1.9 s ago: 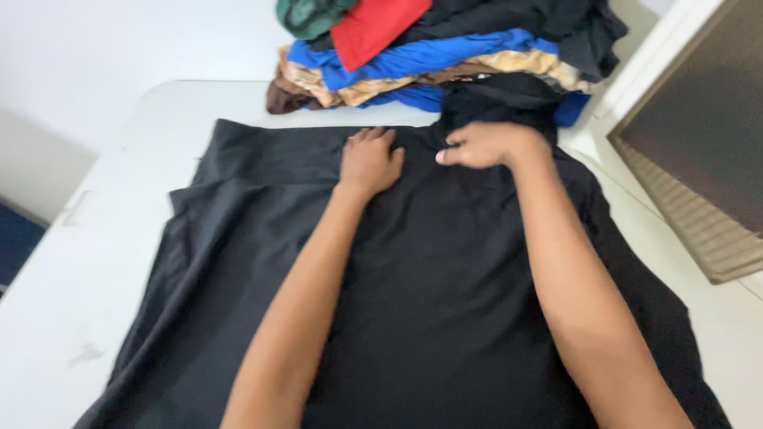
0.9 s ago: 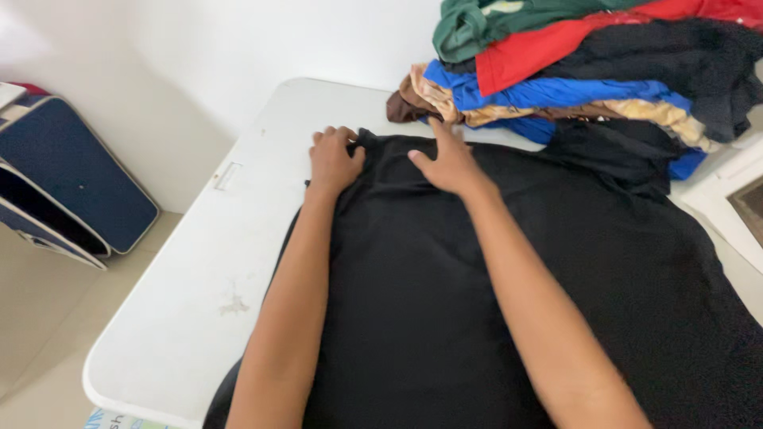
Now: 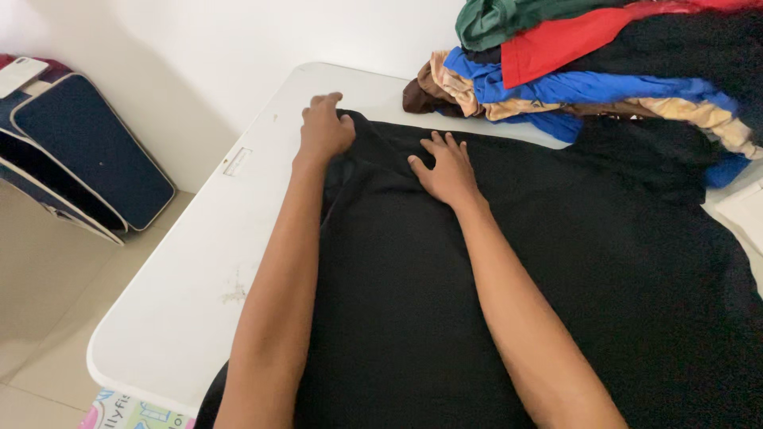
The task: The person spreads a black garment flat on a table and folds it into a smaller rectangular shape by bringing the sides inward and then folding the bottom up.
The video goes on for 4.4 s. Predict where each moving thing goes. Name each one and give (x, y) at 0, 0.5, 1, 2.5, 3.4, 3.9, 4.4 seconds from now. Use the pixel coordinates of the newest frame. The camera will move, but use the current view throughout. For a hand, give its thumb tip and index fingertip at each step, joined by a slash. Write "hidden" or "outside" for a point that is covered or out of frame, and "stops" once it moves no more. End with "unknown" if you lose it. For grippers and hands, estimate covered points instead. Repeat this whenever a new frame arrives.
black T-shirt: (483, 298) (483, 293) (487, 291) (489, 296) (480, 299) (507, 306) (510, 313)
left hand: (346, 118)/(339, 92) (319, 181)/(296, 182) (300, 164)/(294, 151) (399, 165)/(383, 141) (429, 225)/(418, 193) (384, 227)/(366, 190) (471, 300)/(461, 257)
right hand: (412, 160)/(425, 140) (425, 160)/(440, 137) (427, 187)/(442, 163) (418, 186)/(440, 156) (453, 168)/(462, 154) (644, 287)/(657, 266) (510, 321)/(523, 282)

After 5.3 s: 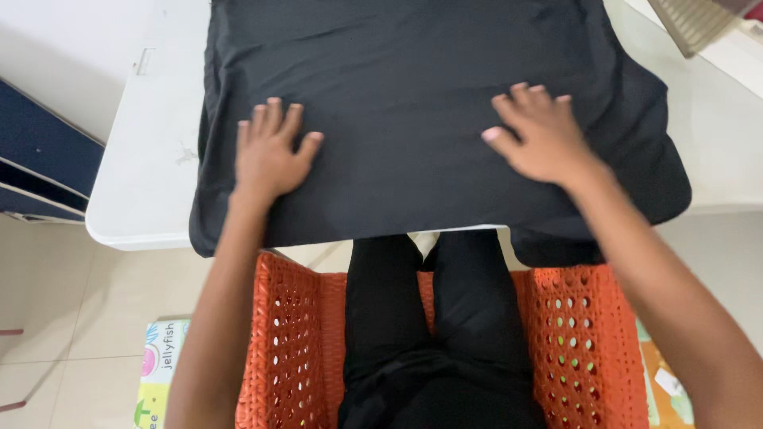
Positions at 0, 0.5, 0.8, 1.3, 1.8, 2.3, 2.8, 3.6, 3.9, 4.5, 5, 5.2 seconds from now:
black T-shirt: (423, 95) (424, 95) (422, 95) (419, 85) (419, 110) (413, 107) (426, 101) (411, 109) (415, 120) (419, 110) (420, 101) (421, 82)
left hand: (317, 137)/(294, 105) (289, 130)/(256, 103) (287, 137)/(268, 109) (349, 126)/(326, 100) (509, 103)/(498, 68) (490, 125)/(483, 88) (282, 125)/(263, 99) (336, 192)/(334, 181) (377, 240)/(370, 201) (288, 217)/(300, 192) (228, 199)/(241, 164) (225, 185)/(242, 156)
right hand: (491, 133)/(501, 97) (580, 127)/(600, 98) (574, 136)/(588, 108) (667, 76)/(675, 67) (657, 87)/(665, 91) (659, 83)/(668, 80) (662, 83)/(658, 85) (523, 197)/(519, 182) (488, 244)/(490, 194) (537, 225)/(537, 200) (591, 190)/(590, 186) (616, 147)/(611, 143)

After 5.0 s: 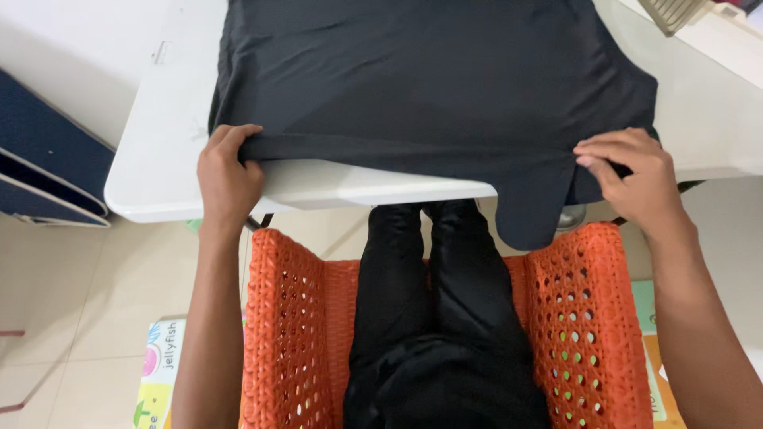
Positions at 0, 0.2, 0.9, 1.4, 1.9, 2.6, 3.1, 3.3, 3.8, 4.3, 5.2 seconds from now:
black T-shirt: (423, 72) (424, 54) (412, 48) (400, 55) (413, 48) (414, 50) (417, 63) (424, 56) (417, 63) (417, 55) (414, 54)
left hand: (242, 163)/(256, 130) (239, 151)/(257, 124) (216, 117)/(242, 94) (199, 110)/(219, 96) (364, 97)/(367, 73) (515, 100)/(520, 97) (492, 43)/outside (504, 73)/(548, 40) (537, 32)/(537, 32) (562, 64)/(565, 48) (572, 80)/(572, 72)
right hand: (582, 160)/(581, 156) (604, 118)/(599, 115) (559, 46)/(556, 46) (533, 68)/(533, 70) (511, 78)/(514, 75) (593, 65)/(596, 57) (613, 58)/(615, 47) (620, 73)/(613, 42) (616, 75)/(621, 76) (632, 57)/(643, 56) (670, 77)/(663, 65)

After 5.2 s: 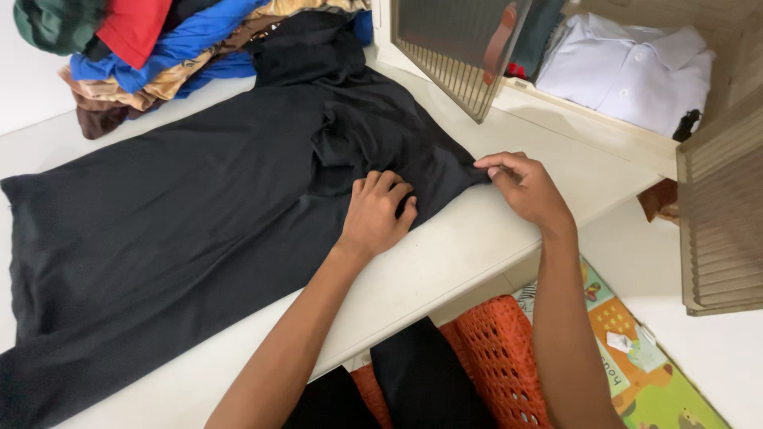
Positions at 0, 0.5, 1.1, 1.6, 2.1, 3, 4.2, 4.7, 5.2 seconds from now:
black T-shirt: (244, 220) (246, 214) (242, 211) (240, 212) (245, 205) (240, 193) (239, 201) (228, 223) (230, 218)
left hand: (411, 201)/(409, 192) (417, 209)/(408, 187) (419, 210)/(414, 189) (417, 210)/(412, 189) (320, 193)/(302, 183) (324, 185)/(312, 188) (278, 240)/(263, 227) (143, 293)/(146, 289) (155, 309)/(147, 299)
right hand: (488, 177)/(478, 168) (506, 172)/(500, 172) (466, 182)/(468, 176) (467, 174)/(472, 175) (469, 175)/(474, 173) (477, 179)/(482, 178) (470, 179)/(476, 174) (276, 227)/(272, 219) (206, 275)/(210, 269)

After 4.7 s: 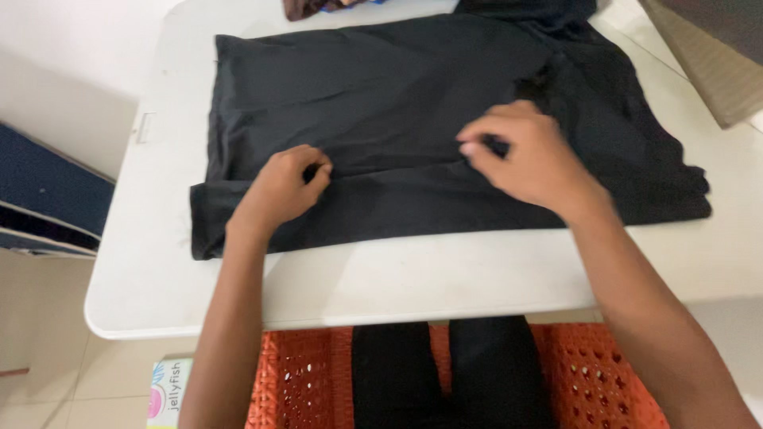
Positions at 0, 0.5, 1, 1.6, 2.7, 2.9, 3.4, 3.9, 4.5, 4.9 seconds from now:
left hand: (325, 171)/(326, 169) (327, 188)/(325, 177) (330, 192)/(330, 181) (321, 172)/(315, 171) (226, 165)/(213, 145) (227, 160)/(214, 144) (347, 194)/(340, 166) (493, 112)/(476, 111) (513, 79)/(504, 73) (498, 97)/(494, 83)
right hand: (466, 152)/(463, 142) (377, 175)/(379, 171) (382, 177)/(384, 173) (377, 165)/(382, 163) (388, 163)/(391, 162) (384, 165)/(391, 163) (468, 75)/(468, 73) (558, 92)/(579, 71) (597, 54)/(609, 52) (582, 66)/(602, 53)

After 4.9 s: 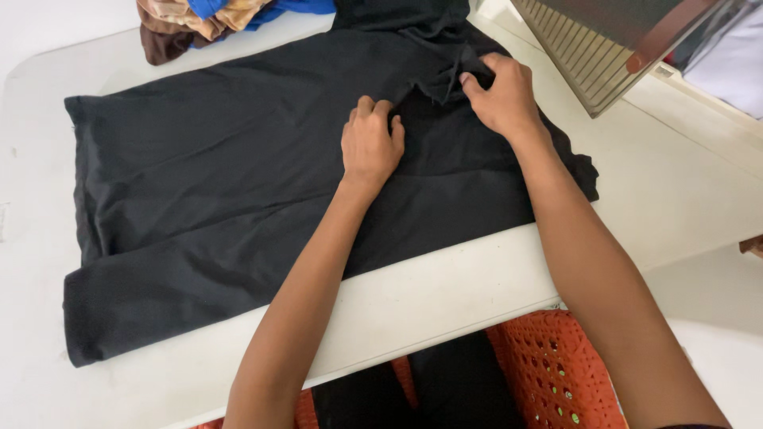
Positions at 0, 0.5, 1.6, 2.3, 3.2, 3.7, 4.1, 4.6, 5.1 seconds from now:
left hand: (397, 117)/(390, 103) (402, 115)/(385, 78) (413, 110)/(407, 104) (399, 115)/(403, 107) (415, 150)/(421, 127) (414, 175)/(425, 154) (419, 184)/(422, 177) (429, 198)/(421, 200) (426, 193)/(431, 179)
right hand: (466, 77)/(481, 63) (478, 83)/(492, 81) (501, 101)/(500, 80) (527, 125)/(514, 111) (530, 126)/(528, 125) (553, 144)/(545, 137) (547, 147)/(539, 140) (548, 159)/(541, 144) (553, 169)/(536, 132)

